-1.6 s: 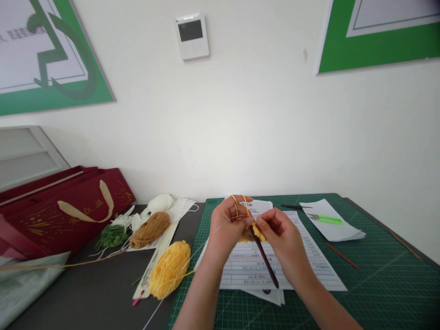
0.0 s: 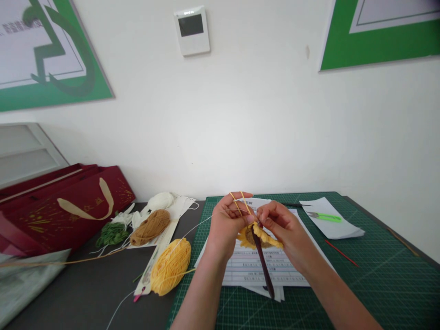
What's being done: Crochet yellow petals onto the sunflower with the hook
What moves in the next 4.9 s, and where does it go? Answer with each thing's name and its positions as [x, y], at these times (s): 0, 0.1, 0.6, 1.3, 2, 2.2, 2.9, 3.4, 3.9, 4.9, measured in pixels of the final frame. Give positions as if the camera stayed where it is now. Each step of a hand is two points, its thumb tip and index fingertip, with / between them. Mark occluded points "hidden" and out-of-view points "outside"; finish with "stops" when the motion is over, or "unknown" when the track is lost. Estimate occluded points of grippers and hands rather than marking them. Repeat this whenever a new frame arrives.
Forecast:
yellow crocheted sunflower: [257, 237] [257, 237] [260, 235] [260, 238] [264, 248] [265, 251] [261, 243] [264, 248] [263, 247] [264, 235]
dark-handled crochet hook: [263, 261] [262, 259] [263, 256] [260, 254] [252, 259] [248, 257] [255, 260] [250, 260] [250, 258] [262, 247]
thin white wire: [190, 231] [189, 230] [191, 238] [192, 244] [188, 227] [182, 229] [189, 226] [188, 221] [190, 226] [191, 239]
left hand: [259, 218]/[251, 197] [258, 217]/[250, 197] [257, 219]/[254, 200] [253, 219]/[257, 203] [257, 221]/[252, 200] [256, 227]/[253, 202] [256, 222]/[250, 198] [259, 223]/[251, 198] [255, 226]/[249, 199] [252, 209]/[238, 195]
right hand: [260, 216]/[264, 222] [262, 215]/[262, 219] [261, 213]/[264, 219] [260, 221]/[259, 226] [260, 225]/[263, 233] [266, 229]/[256, 231] [256, 221]/[260, 223] [265, 216]/[262, 215] [257, 218]/[261, 228] [255, 218]/[254, 222]

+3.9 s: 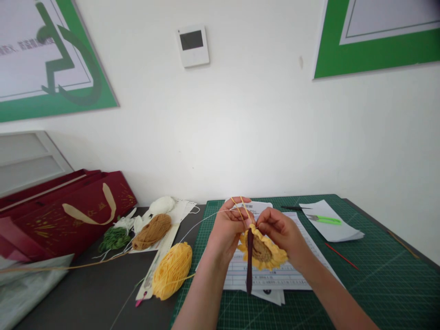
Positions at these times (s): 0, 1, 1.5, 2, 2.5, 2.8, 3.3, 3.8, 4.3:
yellow crocheted sunflower: [263, 249] [263, 237] [256, 232] [259, 228] [260, 225] [260, 226] [262, 232] [266, 232] [267, 232]
dark-handled crochet hook: [250, 260] [261, 249] [256, 243] [264, 243] [272, 226] [269, 222] [279, 217] [291, 215] [291, 211]
thin white wire: [191, 229] [193, 242] [187, 244] [191, 249] [192, 249] [192, 254] [195, 253] [197, 242] [198, 255]
left hand: [255, 228]/[249, 202] [251, 212]/[238, 198] [244, 209]/[231, 199] [249, 211]/[236, 201] [249, 207]/[232, 199] [247, 209]/[231, 203] [255, 210]/[238, 199] [265, 217]/[235, 183] [260, 218]/[238, 187]
right hand: [256, 221]/[261, 230] [255, 221]/[254, 225] [270, 226]/[251, 228] [249, 228]/[251, 227] [252, 222]/[254, 220] [251, 222]/[252, 222] [263, 216]/[260, 215] [269, 214]/[271, 215] [272, 213]/[273, 212]

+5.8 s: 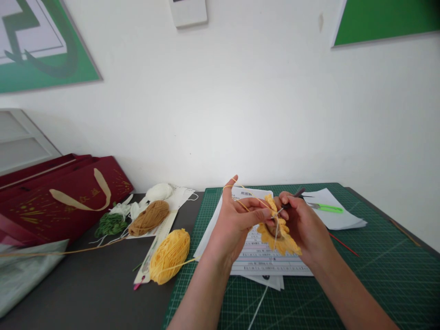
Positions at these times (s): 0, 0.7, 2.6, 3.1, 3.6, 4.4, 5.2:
yellow crocheted sunflower: [276, 230] [275, 223] [326, 166] [353, 150] [359, 148] [358, 163] [354, 200]
dark-handled crochet hook: [291, 201] [299, 201] [346, 123] [406, 113] [421, 114] outside outside
thin white wire: [267, 286] [234, 252] hidden hidden [285, 126] [312, 143] [279, 195]
left hand: [274, 212]/[237, 178] [266, 205]/[231, 175] [103, 212]/[97, 167] outside/[191, 289] unknown
right hand: [282, 198]/[285, 205] [281, 198]/[286, 203] [320, 130]/[312, 141] [368, 116]/[364, 124] [384, 111]/[374, 120] [379, 112]/[369, 117] [376, 124]/[360, 131]

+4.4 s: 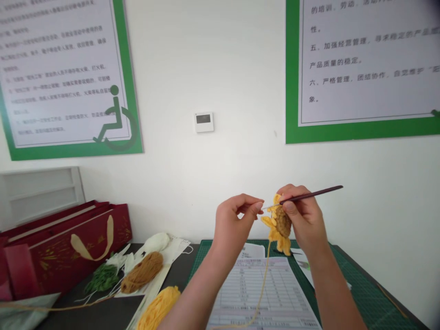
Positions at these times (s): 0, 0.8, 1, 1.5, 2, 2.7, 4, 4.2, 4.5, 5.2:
yellow crocheted sunflower: [280, 225] [266, 242] [266, 243] [267, 241] [260, 246] [252, 245] [260, 250] [260, 251] [264, 251] [258, 249]
dark-handled crochet hook: [307, 195] [289, 203] [291, 203] [285, 200] [282, 204] [289, 213] [293, 220] [293, 220] [283, 212] [314, 214]
thin white wire: [261, 212] [239, 240] [242, 235] [241, 243] [233, 244] [233, 226] [240, 228] [238, 228] [242, 230] hidden
left hand: [261, 203]/[265, 206] [262, 227]/[255, 215] [260, 230]/[255, 214] [230, 208]/[222, 189] [226, 210]/[245, 211] [247, 222]/[230, 193] [253, 226]/[229, 192] [252, 224]/[229, 192] [251, 225]/[230, 193] [252, 225]/[232, 194]
right hand: [284, 200]/[282, 202] [271, 210]/[268, 211] [273, 211]/[270, 212] [269, 207]/[266, 210] [262, 212]/[258, 214] [259, 217]/[255, 217] [266, 223]/[265, 222] [267, 222]/[267, 222] [275, 219]/[271, 217] [287, 223]/[282, 222]

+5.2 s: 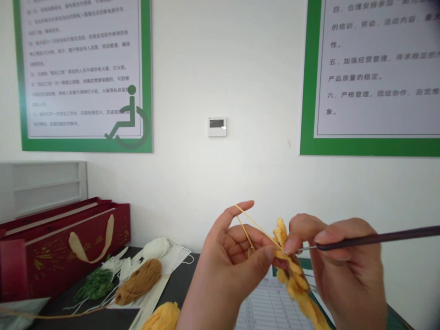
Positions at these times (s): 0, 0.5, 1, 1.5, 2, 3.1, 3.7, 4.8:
yellow crocheted sunflower: [294, 275] [292, 273] [286, 263] [276, 249] [277, 241] [277, 244] [286, 238] [288, 263]
dark-handled crochet hook: [371, 239] [370, 284] [332, 289] [327, 279] [321, 280] [317, 281] [314, 288] [359, 257]
left hand: [286, 244]/[254, 204] [281, 240]/[251, 203] [272, 236]/[245, 203] [269, 232]/[240, 200] [255, 221]/[247, 203] [271, 231]/[236, 195] [283, 233]/[248, 199] [286, 237]/[257, 198]
right hand: [330, 246]/[326, 245] [317, 269]/[312, 264] [297, 273]/[299, 265] [284, 253]/[287, 258] [282, 246]/[280, 251] [281, 247]/[277, 254] [289, 249]/[288, 257] [301, 244]/[305, 244]

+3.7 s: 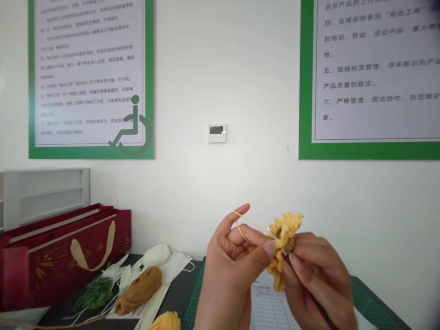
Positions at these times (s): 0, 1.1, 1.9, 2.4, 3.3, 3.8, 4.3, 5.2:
yellow crocheted sunflower: [283, 244] [285, 268] [291, 280] [293, 283] [294, 284] [299, 289] [290, 287] [294, 284]
dark-handled crochet hook: [311, 293] [352, 262] [375, 255] [332, 243] [316, 241] [364, 292] [340, 252] [349, 244]
left hand: [280, 239]/[247, 205] [282, 242]/[256, 204] [283, 256]/[266, 208] [278, 244]/[250, 204] [286, 261]/[242, 199] [294, 268]/[267, 211] [289, 257]/[253, 202] [285, 254]/[259, 212]
right hand: [287, 255]/[285, 263] [298, 250]/[301, 249] [334, 252]/[327, 250] [303, 235]/[302, 244] [302, 234]/[303, 252] [320, 283]/[322, 277] [301, 243]/[302, 251] [323, 251]/[315, 248]

